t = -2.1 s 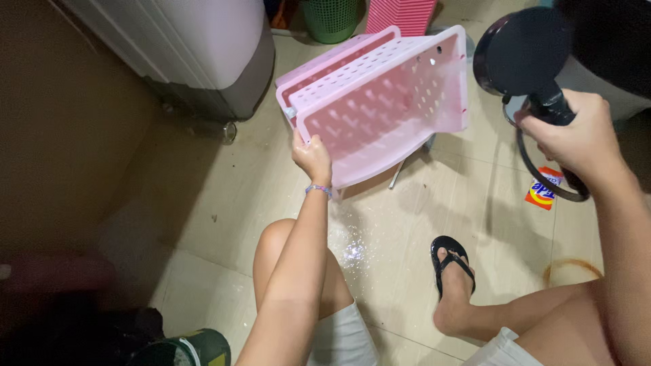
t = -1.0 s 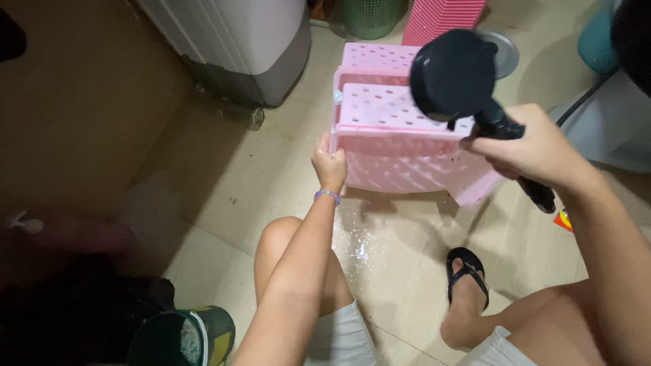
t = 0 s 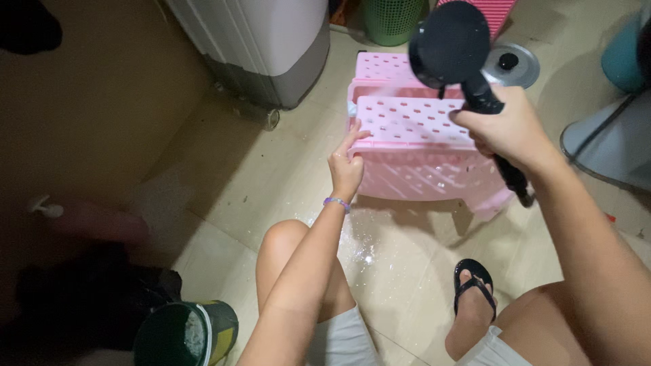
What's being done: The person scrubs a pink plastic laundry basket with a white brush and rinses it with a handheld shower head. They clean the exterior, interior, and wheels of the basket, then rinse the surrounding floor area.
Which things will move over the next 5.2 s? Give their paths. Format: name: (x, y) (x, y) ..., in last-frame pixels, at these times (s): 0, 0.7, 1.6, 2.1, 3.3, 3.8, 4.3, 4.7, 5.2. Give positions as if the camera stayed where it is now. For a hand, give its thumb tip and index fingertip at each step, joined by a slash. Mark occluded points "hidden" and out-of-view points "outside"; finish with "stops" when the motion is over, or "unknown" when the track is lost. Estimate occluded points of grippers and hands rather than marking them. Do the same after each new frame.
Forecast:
pink plastic two-tier basket: (422, 127) (432, 126) (436, 117) (450, 128) (423, 125) (414, 120) (418, 116) (418, 116) (424, 117)
black handheld shower head: (461, 65) (497, 48) (600, 49) (447, 116) (507, 84) (632, 124) (606, 153) outside (644, 136)
left hand: (353, 161)/(368, 132) (357, 156)/(367, 124) (356, 149)/(365, 119) (362, 143)/(351, 109) (356, 147)/(367, 120) (352, 135)/(358, 121) (353, 141)/(356, 122) (357, 158)/(360, 135) (355, 164)/(357, 138)
right hand: (455, 119)/(470, 123) (482, 100)/(491, 107) (570, 104)/(587, 116) (455, 163)/(459, 161) (500, 138)/(511, 145) (595, 180)/(597, 186) (572, 194)/(581, 202) (616, 174)/(622, 184) (602, 178)/(612, 190)

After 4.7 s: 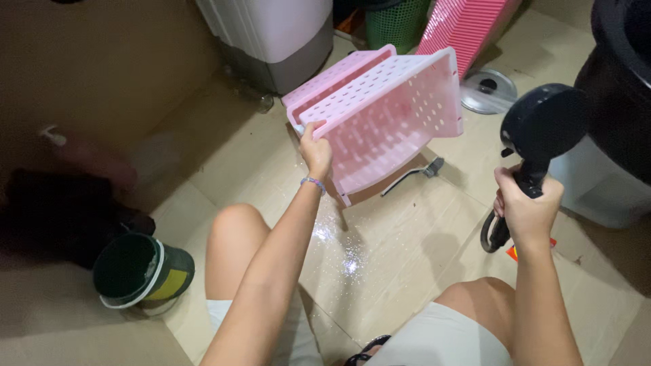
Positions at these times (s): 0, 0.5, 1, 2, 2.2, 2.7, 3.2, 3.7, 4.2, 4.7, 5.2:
pink plastic two-tier basket: (374, 114) (379, 115) (381, 114) (385, 114) (387, 116) (381, 131) (380, 125) (375, 123) (364, 120) (329, 123) (322, 116)
black handheld shower head: (539, 140) (527, 144) (460, 165) (397, 177) (404, 180) (492, 175) (449, 155) (400, 183) (499, 169) (425, 171) (394, 189)
left hand: (318, 142)/(323, 122) (315, 146)/(321, 125) (317, 136)/(309, 124) (324, 135)/(322, 126) (318, 145)/(316, 132) (314, 181)/(317, 177) (334, 188)/(340, 163) (366, 172)/(360, 147) (361, 186)/(368, 157) (303, 164)/(300, 147) (281, 153)/(282, 136)
right hand: (496, 170)/(500, 179) (495, 177)/(502, 187) (443, 194)/(448, 203) (387, 199)/(399, 206) (402, 204)/(414, 207) (467, 205)/(473, 215) (433, 186)/(438, 195) (406, 211)/(413, 206) (468, 197)/(473, 205) (416, 201)/(422, 206) (398, 215)/(408, 217)

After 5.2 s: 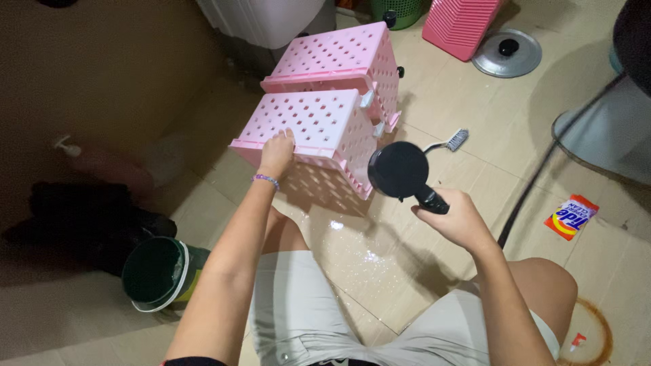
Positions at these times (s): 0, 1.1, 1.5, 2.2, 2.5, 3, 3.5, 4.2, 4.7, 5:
pink plastic two-tier basket: (325, 104) (325, 107) (323, 113) (353, 121) (360, 119) (356, 116) (379, 112) (392, 111) (389, 98) (397, 95)
black handheld shower head: (409, 181) (469, 102) (493, 72) (513, 59) (405, 82) (390, 115) (424, 108) (361, 104) (396, 136) (375, 176)
left hand: (286, 149)/(285, 130) (281, 153)/(283, 133) (286, 153)/(287, 138) (356, 182)/(353, 174) (365, 182)/(373, 169) (308, 184)/(301, 159) (349, 175)/(346, 144) (385, 175)/(386, 155) (357, 184)/(359, 160) (350, 160)/(356, 153)
right hand: (415, 210)/(426, 210) (453, 139)/(459, 145) (461, 117)/(470, 126) (477, 105)/(483, 114) (398, 127)/(411, 137) (394, 156)/(404, 159) (409, 148)/(416, 156) (374, 146)/(387, 140) (407, 179)/(416, 183) (390, 207)/(395, 198)

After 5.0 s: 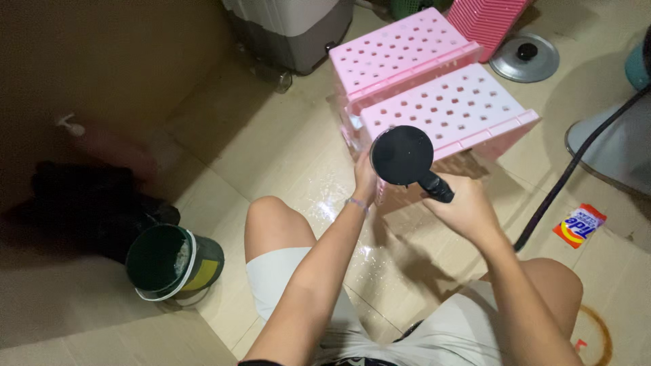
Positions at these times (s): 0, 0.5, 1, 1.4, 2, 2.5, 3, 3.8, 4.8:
pink plastic two-tier basket: (425, 86) (432, 86) (425, 84) (442, 90) (431, 88) (428, 93) (427, 94) (421, 106) (409, 92)
black handheld shower head: (412, 166) (420, 189) (543, 166) (515, 153) (447, 150) (568, 106) (504, 153) (501, 187) (501, 116)
left hand: (371, 151)/(376, 144) (387, 134)/(387, 129) (386, 172)/(371, 140) (364, 111)/(357, 109) (355, 100)/(345, 97) (347, 92)/(338, 87) (349, 114)/(345, 110) (356, 178)/(352, 156) (391, 142)/(392, 137)
right hand: (427, 198)/(431, 190) (435, 221)/(436, 206) (512, 197)/(515, 206) (483, 183)/(487, 192) (437, 177)/(445, 180) (524, 149)/(529, 158) (489, 187)/(497, 193) (486, 216)/(494, 225) (474, 151)/(482, 164)

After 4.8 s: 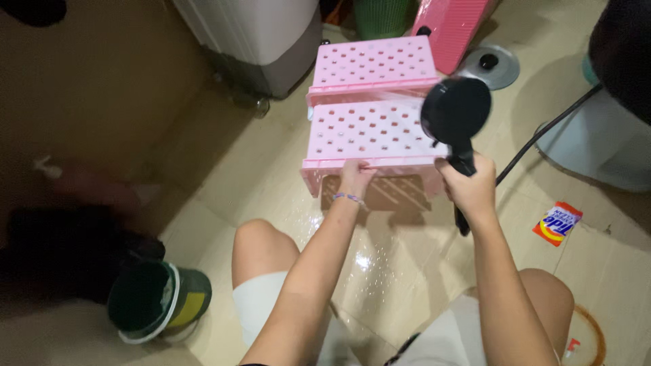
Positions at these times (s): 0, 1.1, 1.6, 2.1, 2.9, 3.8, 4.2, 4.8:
pink plastic two-tier basket: (374, 110) (350, 59) (351, 116) stops
black handheld shower head: (458, 127) (543, 180) (563, 168) (542, 195) (373, 228) (390, 246) (398, 214) (480, 163)
white scrub brush: (428, 134) (428, 134) (428, 134) (428, 134) (428, 134) (418, 184) (462, 145) (519, 247)
left hand: (365, 159)/(366, 154) (333, 71)/(321, 73) (379, 156)/(383, 160) (434, 231)/(435, 234) (390, 226)/(396, 228) (407, 243)/(415, 241) (416, 211)/(429, 216) (461, 174)/(455, 152)
right hand: (438, 162)/(447, 174) (523, 208)/(526, 220) (555, 173)/(547, 196) (540, 210)/(548, 228) (430, 176)/(430, 170) (424, 187)/(429, 176) (457, 158)/(473, 151) (526, 246)/(529, 249)

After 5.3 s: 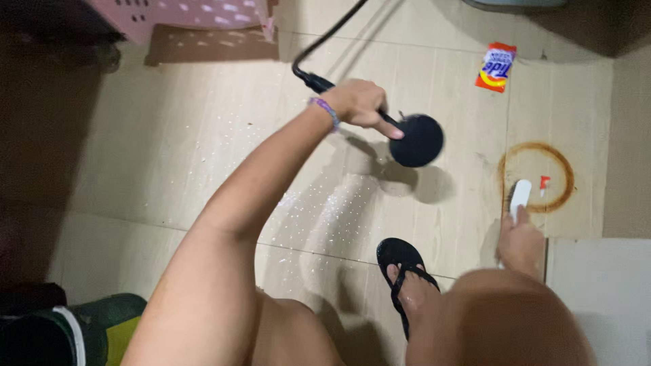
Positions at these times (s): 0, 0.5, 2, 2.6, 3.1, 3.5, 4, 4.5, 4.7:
black handheld shower head: (404, 133) (437, 141) (352, 202) (233, 186) (223, 184) (247, 164) (261, 190) (255, 192) (212, 180)
white scrub brush: (519, 205) (483, 208) (415, 214) (386, 107) (300, 184) (316, 187) (309, 194) (311, 187) (302, 231)
left hand: (397, 141)/(367, 124) (433, 143)/(395, 144) (348, 204)/(339, 194) (250, 181)/(228, 160) (243, 164)/(225, 139) (267, 168)/(243, 153) (268, 158)/(239, 139) (255, 156)/(237, 149) (235, 168)/(219, 142)
right hand: (509, 216)/(521, 206) (467, 211)/(474, 204) (406, 225)/(406, 211) (389, 112)/(389, 104) (305, 186)/(310, 188) (325, 206)/(319, 194) (322, 213)/(314, 201) (319, 190)/(316, 177) (314, 232)/(336, 234)

